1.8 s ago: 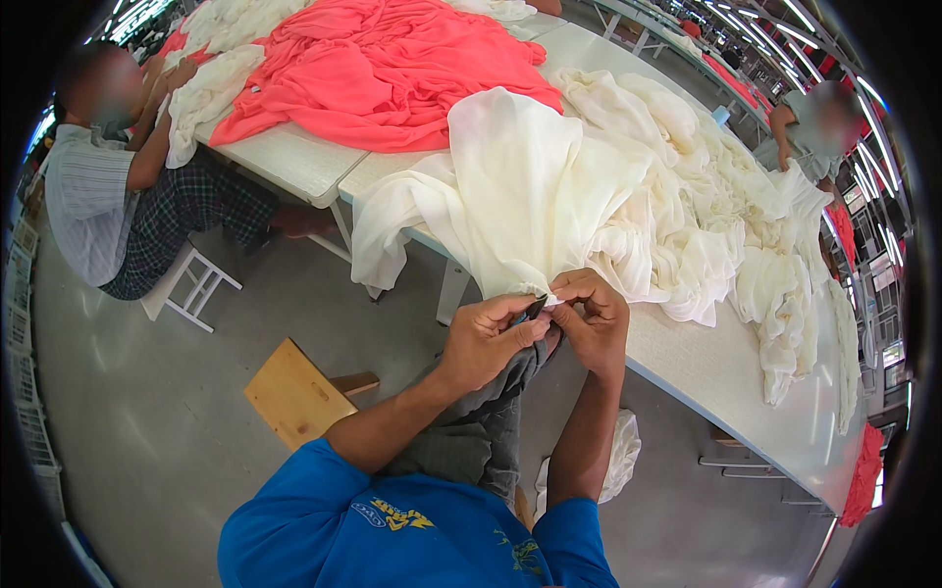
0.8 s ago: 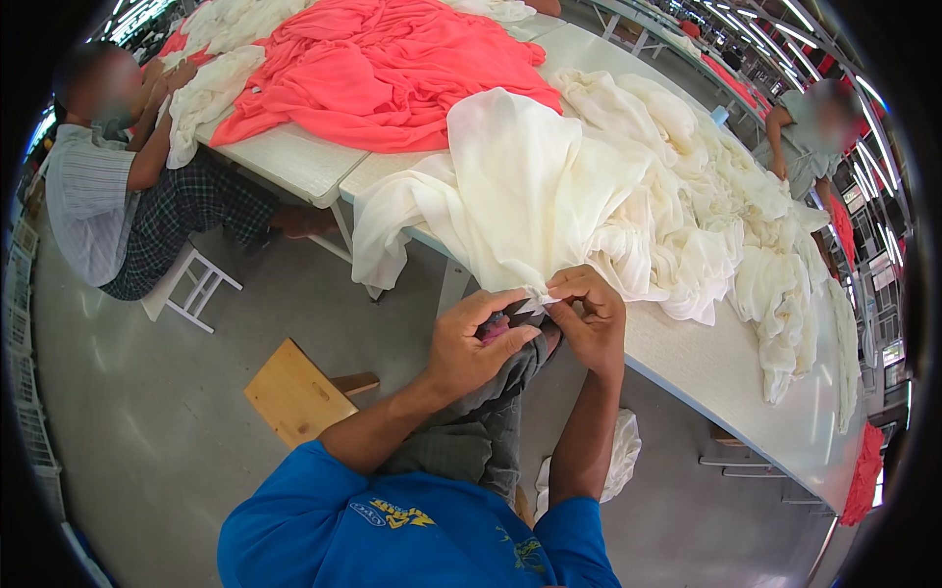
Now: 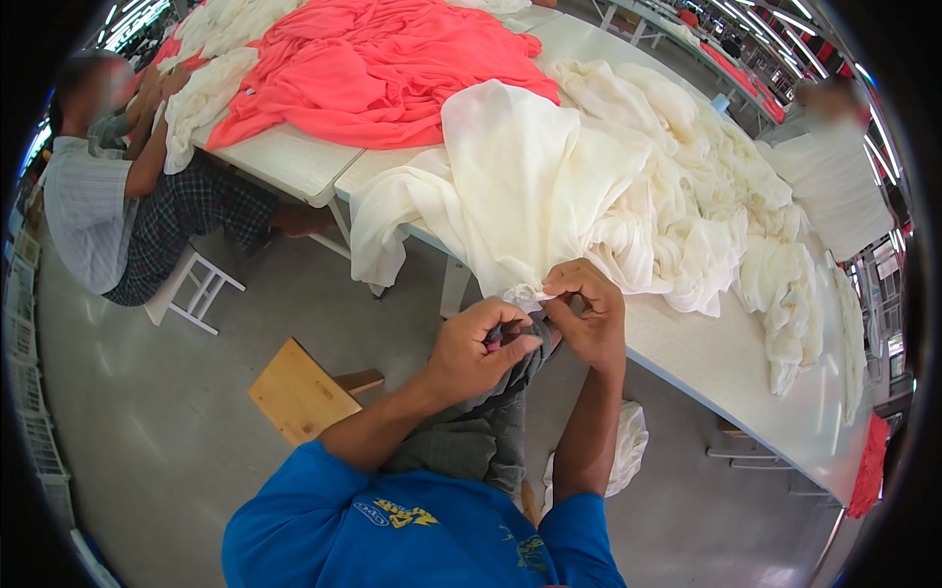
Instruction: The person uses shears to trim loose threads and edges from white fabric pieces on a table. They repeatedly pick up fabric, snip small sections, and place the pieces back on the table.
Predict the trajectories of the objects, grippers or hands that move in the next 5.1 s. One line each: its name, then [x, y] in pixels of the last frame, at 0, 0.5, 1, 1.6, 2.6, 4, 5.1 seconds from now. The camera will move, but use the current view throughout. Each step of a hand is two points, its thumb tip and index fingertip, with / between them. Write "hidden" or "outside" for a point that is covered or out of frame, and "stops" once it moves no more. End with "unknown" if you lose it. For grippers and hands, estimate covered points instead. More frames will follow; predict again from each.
black thread snips with purple ribbon: [502, 334] [517, 339] [520, 341] [518, 340] [506, 340] [470, 318] [463, 323]
left hand: [528, 346]/[522, 325] [528, 346]/[535, 338] [526, 334]/[542, 335] [527, 334]/[543, 332] [522, 354]/[525, 328] [505, 315]/[497, 307] [496, 317]/[496, 312]
right hand: [546, 298]/[548, 291] [549, 303]/[556, 298] [548, 307]/[556, 303] [547, 309]/[556, 304] [543, 296]/[548, 285] [545, 313]/[545, 297] [539, 324]/[527, 321]

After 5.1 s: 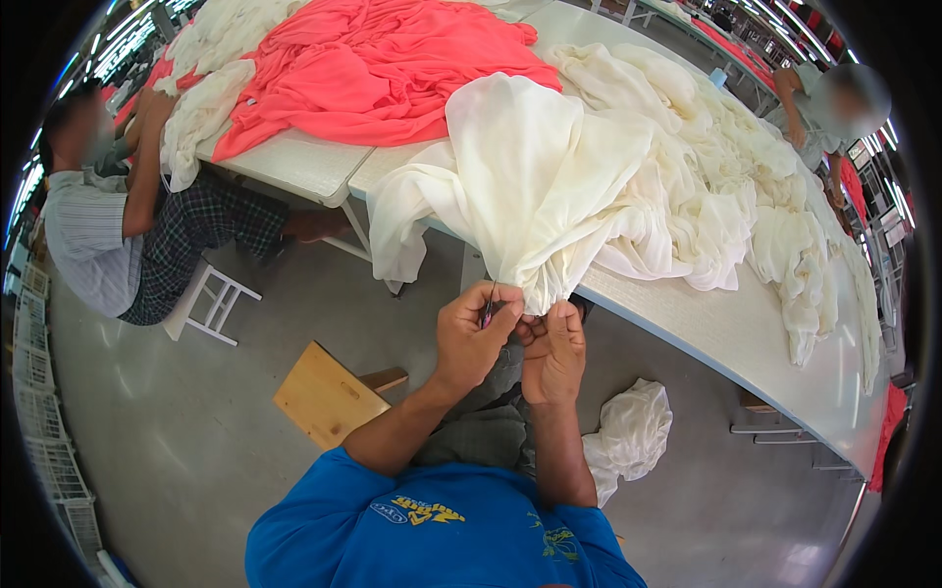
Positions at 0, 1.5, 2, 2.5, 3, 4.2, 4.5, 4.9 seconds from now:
black thread snips with purple ribbon: [487, 312] [495, 349] [494, 348] [495, 346] [498, 354] [493, 352] [503, 347] [504, 344]
left hand: [520, 303]/[519, 298] [529, 337]/[519, 337] [527, 338]/[518, 339] [529, 340]/[521, 343] [535, 353]/[525, 351] [505, 341]/[511, 339] [519, 356]/[530, 341] [523, 348]/[537, 337]
right hand: [561, 307]/[550, 305] [559, 306]/[553, 305] [556, 309]/[558, 295] [530, 330]/[551, 314] [531, 331]/[539, 324] [538, 353]/[543, 345] stops

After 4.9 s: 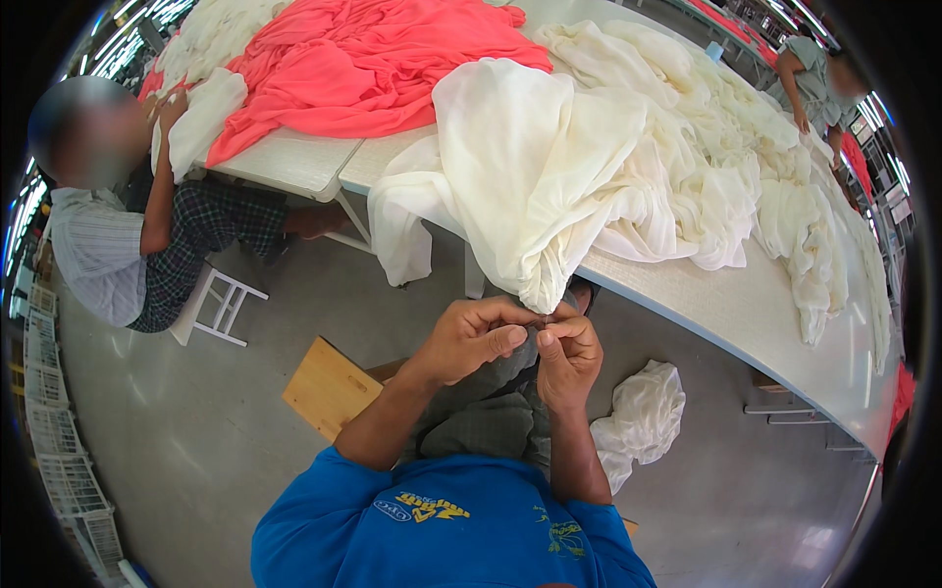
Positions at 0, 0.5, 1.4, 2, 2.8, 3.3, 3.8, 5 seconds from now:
black thread snips with purple ribbon: [503, 329] [505, 326] [486, 296] [484, 301] [511, 329] [509, 328] [502, 330] [517, 308]
left hand: [523, 333]/[537, 321] [522, 332]/[532, 320] [517, 298]/[499, 295] [513, 300]/[495, 300] [531, 319]/[528, 308] [527, 317]/[520, 317] [525, 323]/[516, 322] [545, 306]/[540, 288]
right hand: [543, 336]/[547, 328] [540, 335]/[546, 327] [556, 320]/[555, 305] [548, 301]/[538, 300] [555, 307]/[548, 304] [553, 309]/[548, 306] [549, 307]/[544, 303] [545, 300]/[547, 287]

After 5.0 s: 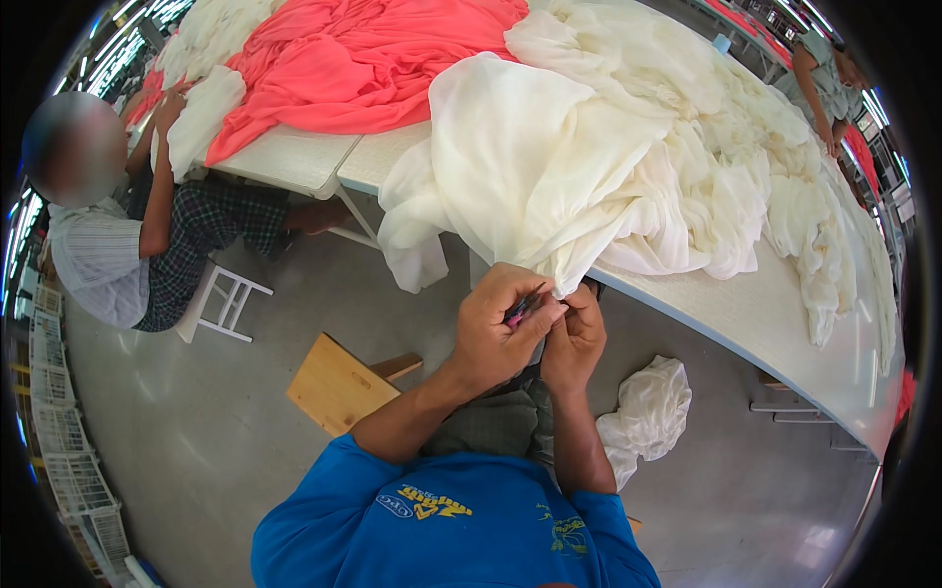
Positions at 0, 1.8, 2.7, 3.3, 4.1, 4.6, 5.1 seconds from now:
black thread snips with purple ribbon: [521, 309] [508, 326] [525, 315] [516, 323] [518, 326] [504, 321] [521, 315]
left hand: [549, 307]/[545, 289] [532, 332]/[526, 301] [532, 329]/[528, 303] [533, 334]/[526, 304] [536, 332]/[529, 309] [529, 329]/[521, 295] [553, 321]/[549, 295]

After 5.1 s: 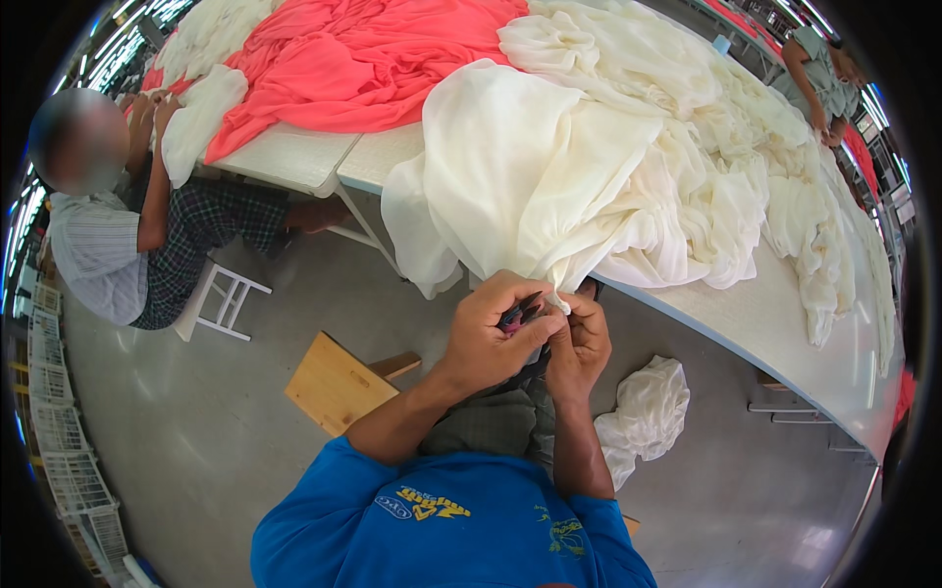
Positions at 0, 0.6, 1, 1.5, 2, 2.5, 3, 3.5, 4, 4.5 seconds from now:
black thread snips with purple ribbon: [520, 313] [507, 314] [510, 317] [529, 329] [531, 324] [536, 326] [548, 311] [556, 313] [553, 312] [549, 308]
left hand: [552, 319]/[548, 294] [541, 305]/[536, 311] [541, 310]/[534, 316] [555, 322]/[549, 320] [562, 322]/[555, 313] [552, 350]/[550, 313] [542, 322]/[551, 288] [549, 321]/[554, 299] stops
right hand: [552, 311]/[555, 296] [555, 312]/[558, 294] [550, 320]/[576, 292] [558, 307]/[562, 297] [567, 307]/[571, 298] [582, 321]/[584, 312] [581, 326]/[584, 317] [571, 331]/[577, 323] [565, 327]/[570, 320] [566, 325]/[570, 318]

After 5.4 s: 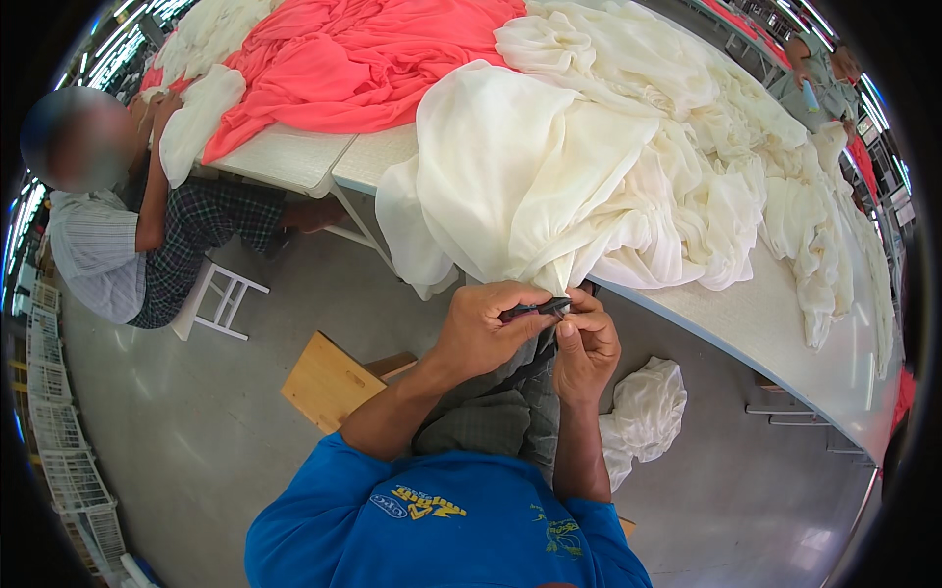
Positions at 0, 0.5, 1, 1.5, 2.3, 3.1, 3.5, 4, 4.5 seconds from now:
white fabric garment: [520, 172] [517, 172] [517, 173] [518, 173] [517, 174] [519, 177] [522, 176] [537, 156] [581, 135]
black thread snips with purple ribbon: [540, 307] [515, 314] [493, 314] [506, 325] [500, 318] [488, 302] [452, 235] [489, 48] outside
left hand: [546, 320]/[544, 299] [537, 326]/[535, 295] [519, 311]/[518, 304] [533, 323]/[537, 307] [530, 311]/[526, 313] [521, 296]/[510, 281] [494, 219]/[487, 216] [514, 38]/[505, 33] [596, 8]/[583, 1]
right hand: [561, 325]/[564, 318] [567, 329]/[573, 318] [570, 326]/[571, 311] [567, 305]/[554, 306] [556, 315]/[551, 314] [551, 317]/[548, 315] [618, 293]/[630, 279] [638, 188]/[656, 162] [713, 93]/[712, 95]

